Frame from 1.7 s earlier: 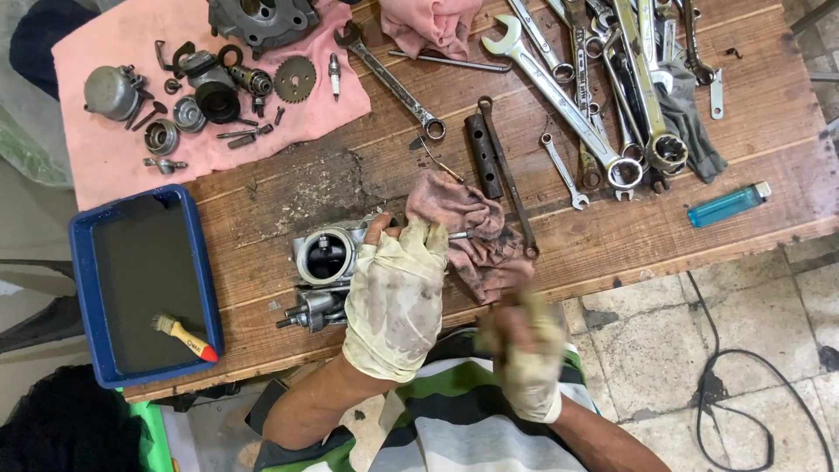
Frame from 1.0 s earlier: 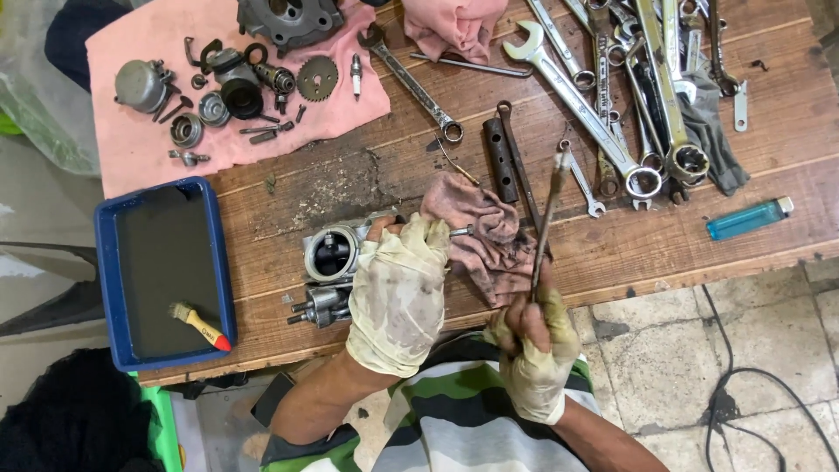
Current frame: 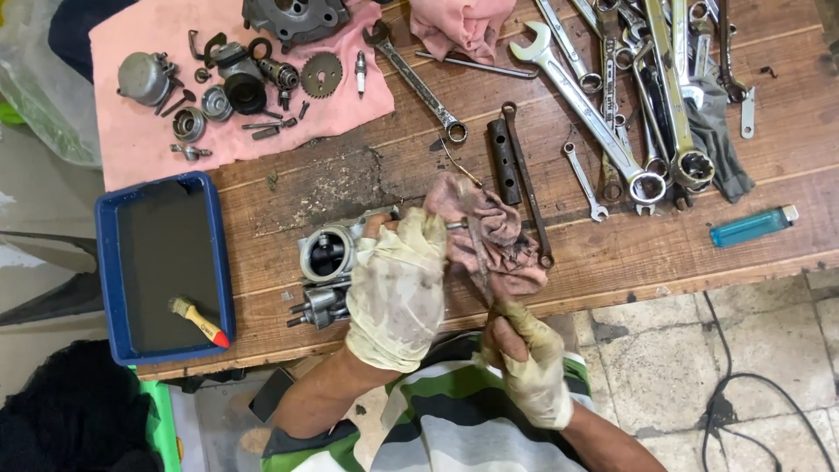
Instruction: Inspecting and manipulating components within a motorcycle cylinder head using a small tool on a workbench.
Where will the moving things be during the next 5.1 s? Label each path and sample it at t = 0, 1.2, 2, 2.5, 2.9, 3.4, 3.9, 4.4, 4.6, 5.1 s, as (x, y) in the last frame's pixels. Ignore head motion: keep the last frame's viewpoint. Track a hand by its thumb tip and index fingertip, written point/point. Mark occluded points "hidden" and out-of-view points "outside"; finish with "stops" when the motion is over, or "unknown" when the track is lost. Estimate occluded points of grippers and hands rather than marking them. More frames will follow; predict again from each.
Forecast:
silver finned cylinder head: (338, 267) (342, 274) (344, 272) (344, 268) (345, 267) (344, 266) (342, 268) (336, 268) (331, 271) (317, 272)
thin steel rod tool: (456, 224) (456, 224) (431, 225) (427, 226) (428, 225) (427, 225) (422, 226) (415, 232) (379, 249) (353, 246)
tarnished combination wrench: (480, 262) (523, 204) stops
left hand: (430, 274)/(444, 215) (433, 275)/(434, 236) (321, 276)/(312, 238) (311, 273)/(319, 242) (315, 273)/(327, 261) (311, 273)/(326, 262) (307, 271)/(322, 257) (301, 269)/(307, 259) (253, 259)/(282, 254) (245, 264)/(267, 250)
right hand: (495, 331)/(499, 282) (498, 262)/(504, 225) (444, 222)/(453, 206) (445, 216)/(447, 222) (445, 211)/(451, 231) (444, 214)/(445, 216) (438, 223)/(443, 215) (429, 228)/(434, 233) (397, 244)/(407, 247) (352, 260)/(370, 236)

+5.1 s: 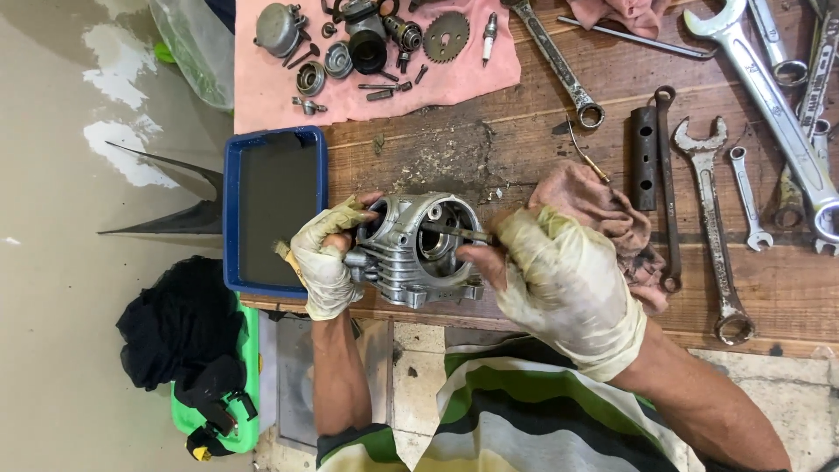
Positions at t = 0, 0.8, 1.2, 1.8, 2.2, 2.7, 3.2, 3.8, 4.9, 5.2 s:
silver finned cylinder head: (417, 249) (412, 249) (414, 251) (414, 252) (410, 249) (414, 254) (430, 272) (428, 282) (437, 263) (436, 264)
thin steel rod tool: (461, 232) (457, 232) (461, 230) (460, 229) (595, 199) (619, 170) (590, 179) stops
left hand: (352, 229)/(373, 218) (340, 231)/(372, 221) (347, 229)/(372, 226) (338, 233)/(372, 229) (330, 242)/(368, 227) (330, 247)/(372, 231) (373, 267)/(392, 230) (375, 289)/(383, 240) (375, 263)/(386, 207) (381, 281)/(397, 215)
right hand: (465, 251)/(489, 229) (462, 251)/(477, 214) (479, 249)/(489, 219) (521, 279)/(501, 224) (626, 252)/(630, 244) (642, 205)/(657, 184) (466, 267)/(476, 217) (474, 270)/(482, 224) (476, 325)/(505, 220) (446, 333)/(491, 211)

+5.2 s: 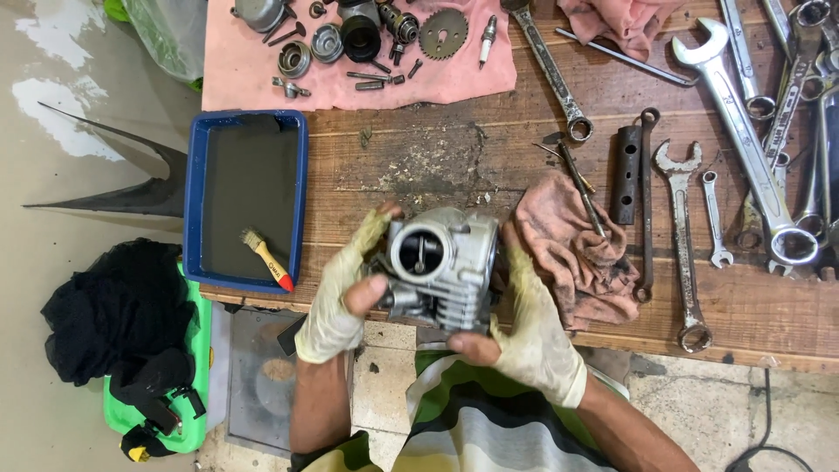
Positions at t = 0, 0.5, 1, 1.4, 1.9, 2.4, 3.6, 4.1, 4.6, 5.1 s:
silver finned cylinder head: (440, 266) (428, 305) (432, 285) (432, 278) (441, 275) (438, 280) (464, 256) (460, 259) (454, 232) (451, 214)
left hand: (386, 281)/(397, 212) (389, 334)/(381, 267) (409, 324)/(367, 255) (408, 315)/(353, 224) (413, 317)/(358, 227) (376, 328)/(338, 235) (394, 296)/(380, 249) (422, 299)/(418, 281) (419, 260)/(403, 225) (421, 254)/(376, 207)
right hand: (455, 339)/(496, 216) (447, 386)/(492, 265) (461, 346)/(487, 247) (460, 359)/(496, 231) (464, 339)/(505, 226) (463, 365)/(484, 228) (499, 305)/(487, 287) (477, 319)/(475, 294) (464, 285)/(466, 251) (460, 274)/(465, 236)

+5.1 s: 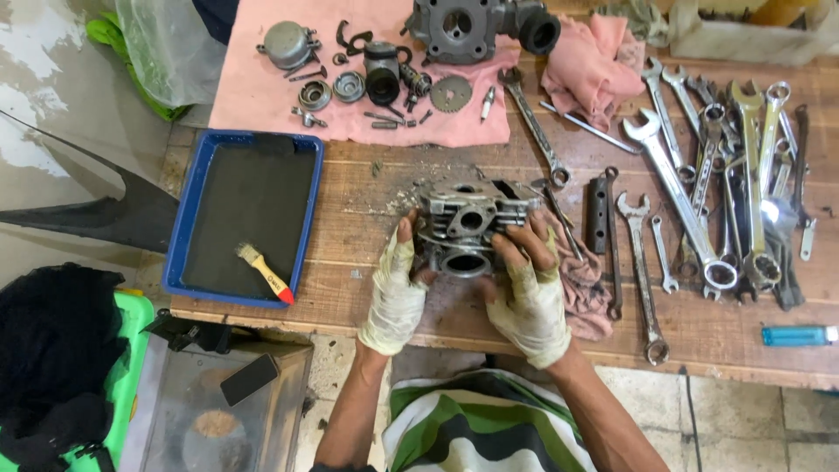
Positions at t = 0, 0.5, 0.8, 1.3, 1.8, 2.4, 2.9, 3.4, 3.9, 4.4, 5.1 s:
small metal rocker arm: (308, 118) (308, 118) (308, 118) (308, 118) (301, 114) (514, 206) (486, 305) (467, 296) (453, 283) (437, 281) (459, 280)
left hand: (440, 263)/(409, 215) (446, 276)/(380, 221) (434, 273)/(379, 217) (442, 285)/(399, 224) (434, 281)/(390, 221) (434, 279)/(393, 232) (467, 321)/(452, 287) (480, 311)/(470, 287) (473, 294)/(454, 273) (454, 292)/(428, 271) (469, 284)/(450, 265)
right hand: (484, 275)/(496, 237) (507, 253)/(518, 207) (418, 157)/(414, 116) (313, 130)/(330, 125) (321, 115)/(325, 109) (535, 232)/(531, 214) (499, 326)/(500, 321) (482, 320)/(476, 323) (487, 315)/(483, 306) (495, 311)/(493, 302) (489, 303)/(495, 288)

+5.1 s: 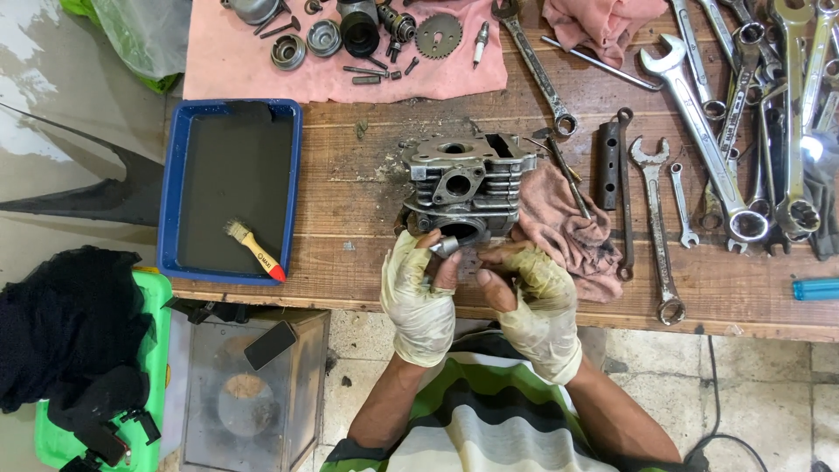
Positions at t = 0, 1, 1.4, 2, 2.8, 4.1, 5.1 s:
small metal rocker arm: (443, 246) (457, 256) (460, 249) (458, 247) (453, 243) (455, 238) (451, 247)
left hand: (454, 250)/(433, 231) (477, 263)/(470, 250) (471, 256)/(477, 247) (466, 252)/(468, 257) (457, 250)/(440, 241) (455, 238)/(446, 233) (463, 264)/(446, 244)
right hand: (476, 270)/(483, 254) (479, 281)/(482, 262) (470, 266)/(480, 251) (461, 270)/(468, 245) (466, 267)/(470, 241) (545, 227)/(543, 208) (369, 78)/(365, 70)

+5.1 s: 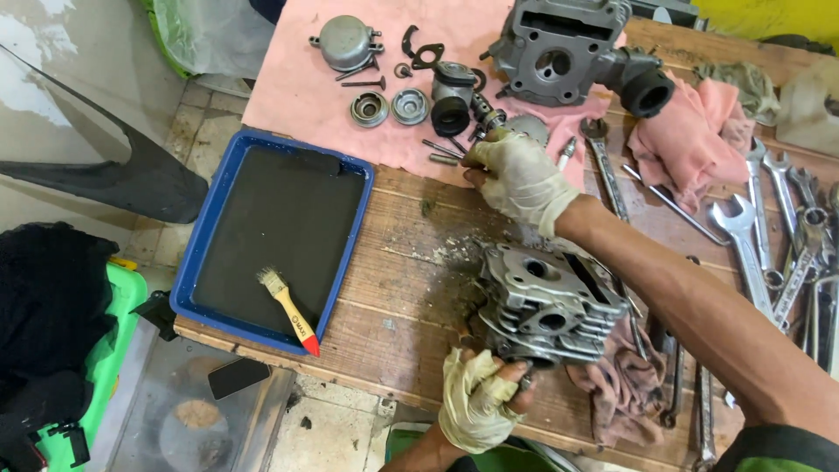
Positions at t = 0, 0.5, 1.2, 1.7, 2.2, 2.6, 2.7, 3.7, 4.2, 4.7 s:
short hollow steel shaft: (443, 160) (443, 157) (604, 222) (765, 386) (744, 359) (754, 375) (749, 375) (736, 376) (721, 395) (683, 379)
left hand: (529, 393)/(517, 370) (530, 406)/(523, 380) (533, 381)/(521, 370) (544, 381)/(531, 374) (537, 377)/(525, 371) stops
right hand: (466, 175)/(462, 163) (450, 167)/(457, 149) (622, 245)/(610, 238) (790, 428)/(779, 400) (765, 407)/(769, 373) (776, 418)/(777, 392) (773, 415)/(773, 389) (759, 413)/(742, 376) (755, 425)/(751, 396) (731, 412)/(719, 386)

